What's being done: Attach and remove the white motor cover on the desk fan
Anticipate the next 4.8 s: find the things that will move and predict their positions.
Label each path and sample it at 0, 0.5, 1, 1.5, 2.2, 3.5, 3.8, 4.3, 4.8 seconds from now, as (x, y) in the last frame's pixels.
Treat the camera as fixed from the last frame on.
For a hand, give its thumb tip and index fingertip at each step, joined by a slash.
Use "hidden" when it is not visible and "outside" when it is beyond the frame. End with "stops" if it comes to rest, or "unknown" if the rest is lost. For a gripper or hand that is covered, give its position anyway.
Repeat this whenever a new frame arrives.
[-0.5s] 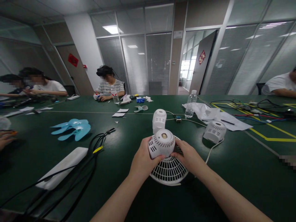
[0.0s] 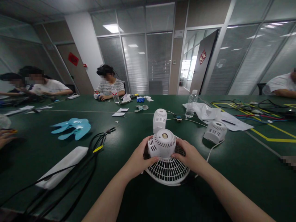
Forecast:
white desk fan with round grille: (167, 165) (167, 166) (167, 166) (166, 166) (167, 166) (165, 160) (165, 159) (162, 155) (162, 155)
left hand: (157, 158)/(154, 136) (156, 158)/(154, 137) (156, 159)/(154, 137) (156, 159)/(153, 136) (160, 156)/(153, 137) (147, 144)/(152, 144) (151, 148)/(153, 143) (153, 153)/(154, 139) (153, 152)/(154, 138)
right hand: (173, 154)/(171, 141) (173, 155)/(171, 142) (169, 155)/(169, 133) (169, 156)/(170, 134) (169, 155)/(170, 134) (179, 148)/(177, 133) (181, 148)/(176, 143) (175, 166)/(172, 141) (173, 166)/(172, 139)

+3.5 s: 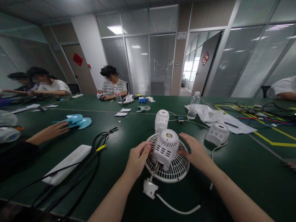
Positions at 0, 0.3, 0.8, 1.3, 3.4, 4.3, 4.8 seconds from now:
white desk fan with round grille: (167, 160) (167, 160) (164, 156) (164, 156) (251, 181) (251, 172) (251, 172)
white vented motor cover: (166, 147) (169, 146) (166, 143) (166, 143) (266, 168) (269, 164) (240, 138)
left hand: (150, 145)/(154, 145) (153, 148)/(155, 143) (155, 154)/(156, 139) (155, 152)/(156, 139) (150, 158)/(152, 150) (151, 156)/(153, 147) (152, 155)/(153, 146)
right hand: (181, 150)/(179, 135) (183, 149)/(178, 144) (177, 167)/(174, 143) (175, 167)/(174, 140) (270, 185)/(272, 167) (260, 160)/(286, 143) unknown

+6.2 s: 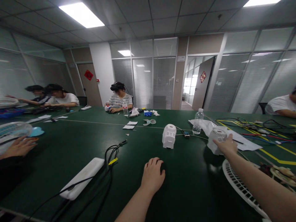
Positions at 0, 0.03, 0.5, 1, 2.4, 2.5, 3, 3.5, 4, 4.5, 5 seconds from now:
white desk fan with round grille: (261, 189) (261, 189) hidden hidden (179, 174) (179, 174) (178, 176) (179, 176) (179, 177) (177, 172) (177, 172)
white vented motor cover: (169, 134) (169, 134) (169, 134) (169, 134) (174, 127) (179, 127) (186, 154) (182, 161) (182, 163) (180, 159) (180, 159)
left hand: (164, 170)/(164, 161) (164, 170)/(164, 161) (164, 171)/(164, 162) (168, 168)/(166, 158) (164, 163)/(167, 156) (164, 163)/(167, 156) (167, 165)/(169, 159) (176, 173)/(170, 153) (179, 183)/(172, 154) (176, 176)/(171, 152) (177, 176)/(169, 151)

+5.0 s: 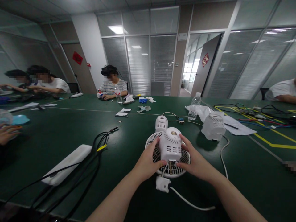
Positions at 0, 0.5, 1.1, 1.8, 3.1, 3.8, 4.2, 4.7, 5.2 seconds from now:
right hand: (179, 163)/(180, 135) (177, 158)/(179, 134) (177, 158)/(179, 135) (177, 157)/(179, 135) (178, 158)/(179, 135) (181, 162)/(179, 135) (180, 162)/(179, 135) (176, 162)/(183, 132) (176, 162)/(178, 135)

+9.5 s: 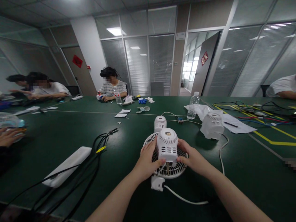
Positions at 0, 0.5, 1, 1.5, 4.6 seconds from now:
white desk fan with round grille: (165, 157) (165, 157) (164, 157) (164, 157) (246, 169)
white vented motor cover: (167, 144) (167, 144) (167, 144) (167, 145) (263, 155)
left hand: (164, 158)/(157, 137) (165, 159)/(157, 136) (165, 159)/(157, 136) (164, 159)/(157, 137) (151, 153)/(152, 144)
right hand: (176, 158)/(174, 137) (175, 159)/(174, 137) (174, 161)/(174, 137) (177, 166)/(174, 138) (255, 150)/(275, 133)

